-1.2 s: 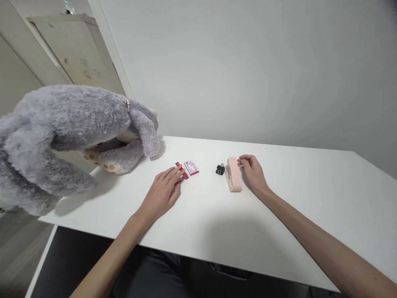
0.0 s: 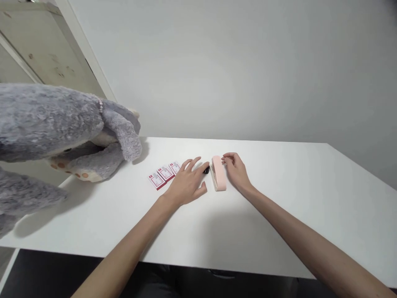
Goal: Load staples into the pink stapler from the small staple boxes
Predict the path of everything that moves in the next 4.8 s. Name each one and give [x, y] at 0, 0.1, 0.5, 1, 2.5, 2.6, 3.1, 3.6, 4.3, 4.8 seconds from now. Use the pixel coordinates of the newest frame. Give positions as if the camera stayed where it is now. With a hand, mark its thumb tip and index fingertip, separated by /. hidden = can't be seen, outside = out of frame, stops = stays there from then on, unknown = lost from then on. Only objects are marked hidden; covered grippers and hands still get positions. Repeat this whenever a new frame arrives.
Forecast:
pink stapler: [218, 173] [218, 173] [219, 173] [215, 174] [208, 177] stops
black binder clips: [206, 170] [202, 168] [185, 166] [179, 166] stops
left hand: [204, 182]/[212, 166] [200, 179]/[206, 164] [187, 174]/[186, 159] [196, 176]/[198, 167] [208, 185]/[202, 187] [210, 187]/[201, 188] [202, 184]/[209, 181] [201, 184]/[207, 184] [199, 186]/[201, 185] [201, 183]/[200, 184]
right hand: [226, 158]/[224, 157] [227, 158]/[224, 157] [221, 158]/[218, 162] [208, 175]/[209, 166] [210, 170]/[205, 168] [210, 169]/[205, 167] [209, 170]/[203, 170] [209, 172]/[201, 171] stops

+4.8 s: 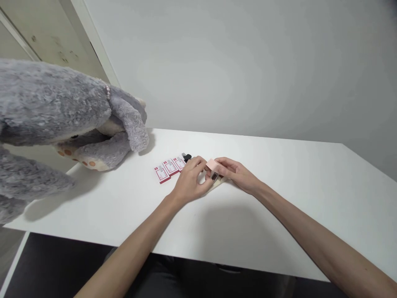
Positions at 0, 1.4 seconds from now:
pink stapler: [215, 172] [210, 158]
left hand: [210, 177]/[209, 178] [200, 166]/[195, 171]
right hand: [218, 169]/[210, 166] [215, 163]/[210, 148]

